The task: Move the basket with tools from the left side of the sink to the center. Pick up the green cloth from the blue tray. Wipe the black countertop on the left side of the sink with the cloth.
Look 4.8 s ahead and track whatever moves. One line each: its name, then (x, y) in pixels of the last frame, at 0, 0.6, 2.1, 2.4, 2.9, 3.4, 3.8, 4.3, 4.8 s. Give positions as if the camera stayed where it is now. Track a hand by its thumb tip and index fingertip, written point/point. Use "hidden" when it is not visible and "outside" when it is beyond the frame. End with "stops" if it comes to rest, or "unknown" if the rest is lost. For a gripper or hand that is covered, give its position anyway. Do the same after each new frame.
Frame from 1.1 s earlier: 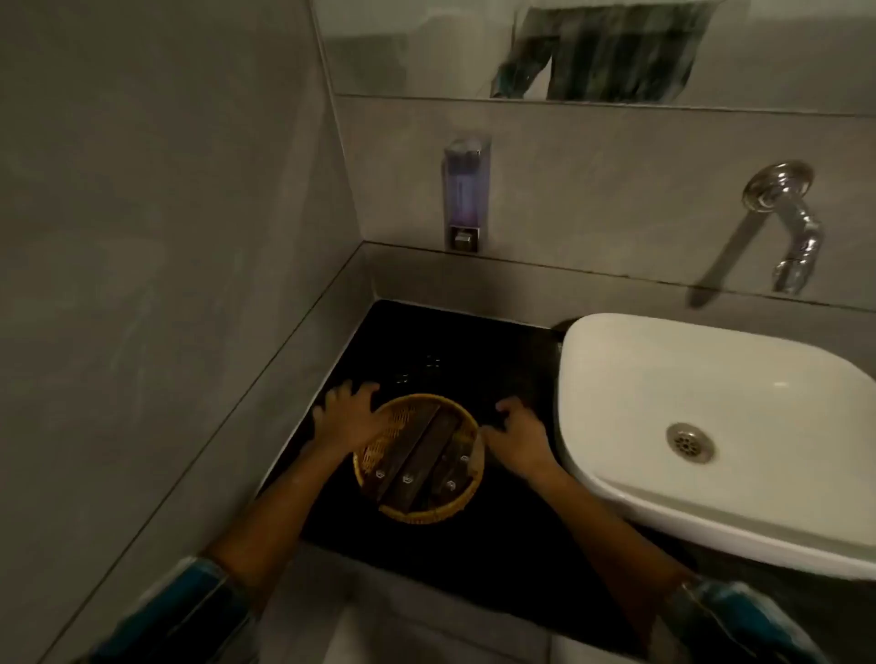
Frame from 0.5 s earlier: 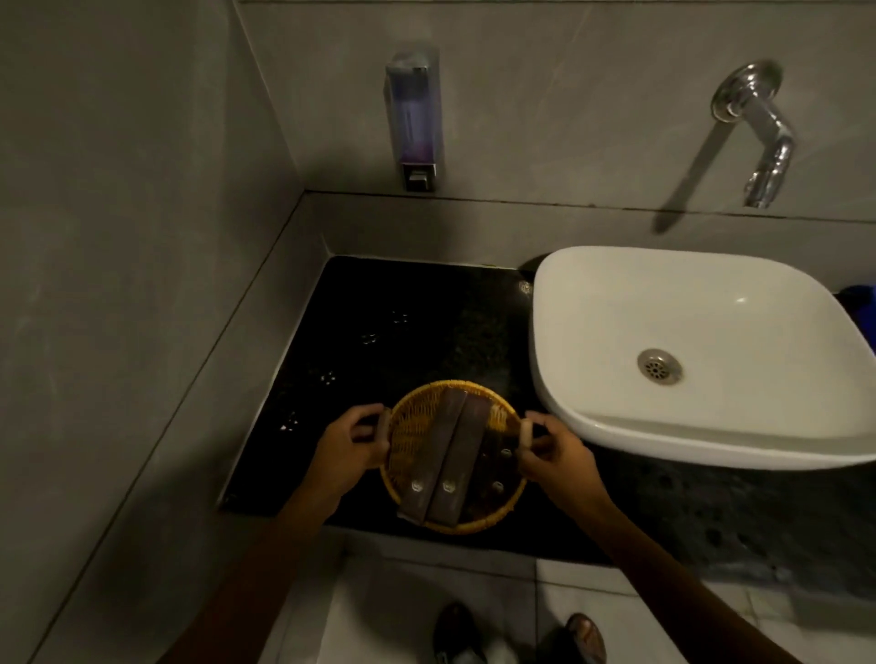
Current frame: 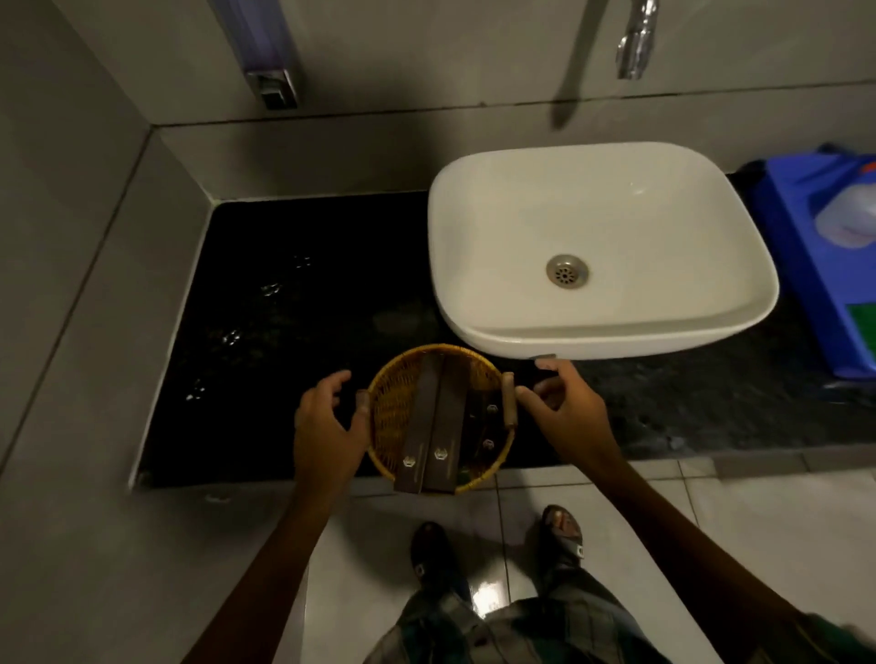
folded green cloth: (865, 327) outside (277, 365) (196, 419) (195, 370) (288, 241) (259, 325) (274, 245) (309, 350)
left hand: (369, 398)/(356, 368) outside (273, 363)/(238, 343) (201, 409)/(155, 386) (247, 367)/(202, 350) (323, 256)/(313, 228) (287, 346)/(282, 310) (301, 247)/(287, 228) (350, 367)/(350, 334)
right hand: (529, 386)/(540, 366) outside (305, 355)/(323, 315) (275, 330)/(296, 305) (353, 275)/(381, 252) (372, 281)/(395, 260) (377, 281)/(392, 260) (376, 281)/(391, 259) (388, 293)/(389, 260)

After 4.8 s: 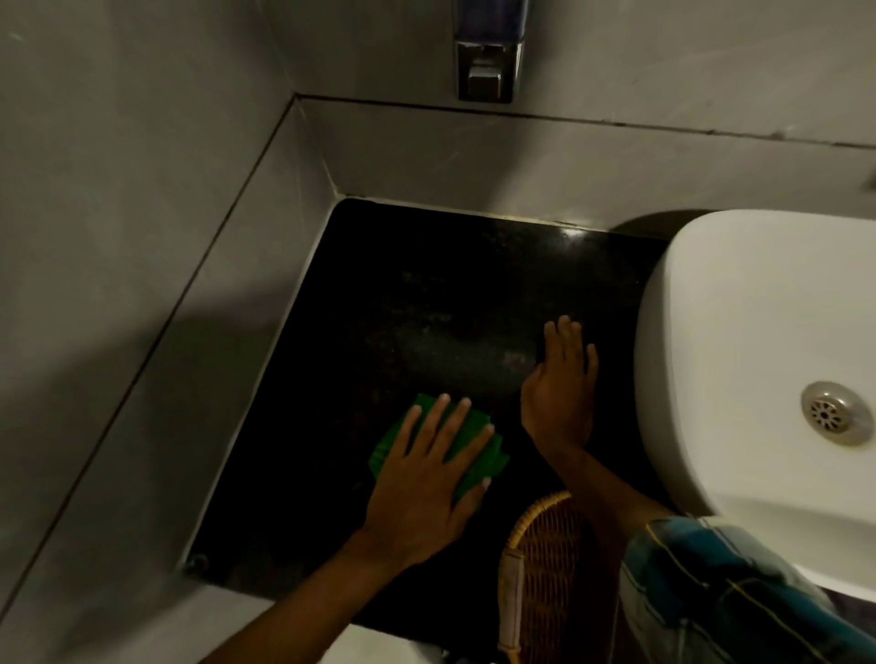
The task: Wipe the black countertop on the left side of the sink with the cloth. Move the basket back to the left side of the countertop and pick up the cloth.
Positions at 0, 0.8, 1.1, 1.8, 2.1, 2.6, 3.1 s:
round wicker basket with tools: (582, 585) (582, 585) (607, 595) (447, 488) (425, 479) (438, 470) (438, 470)
folded green cloth: (438, 449) (486, 288) (486, 288) (486, 288) (486, 288) (486, 280) (600, 243)
left hand: (481, 475)/(486, 424) (485, 413)/(484, 368) (493, 586)/(492, 553) (363, 489)/(355, 468) (330, 411)/(313, 391) (476, 260)/(461, 266) (603, 205)/(580, 202)
right hand: (541, 370)/(551, 324) (548, 406)/(546, 348) outside (557, 572)/(560, 502) (526, 495)/(536, 445) (513, 280)/(521, 285) (628, 236)/(638, 237)

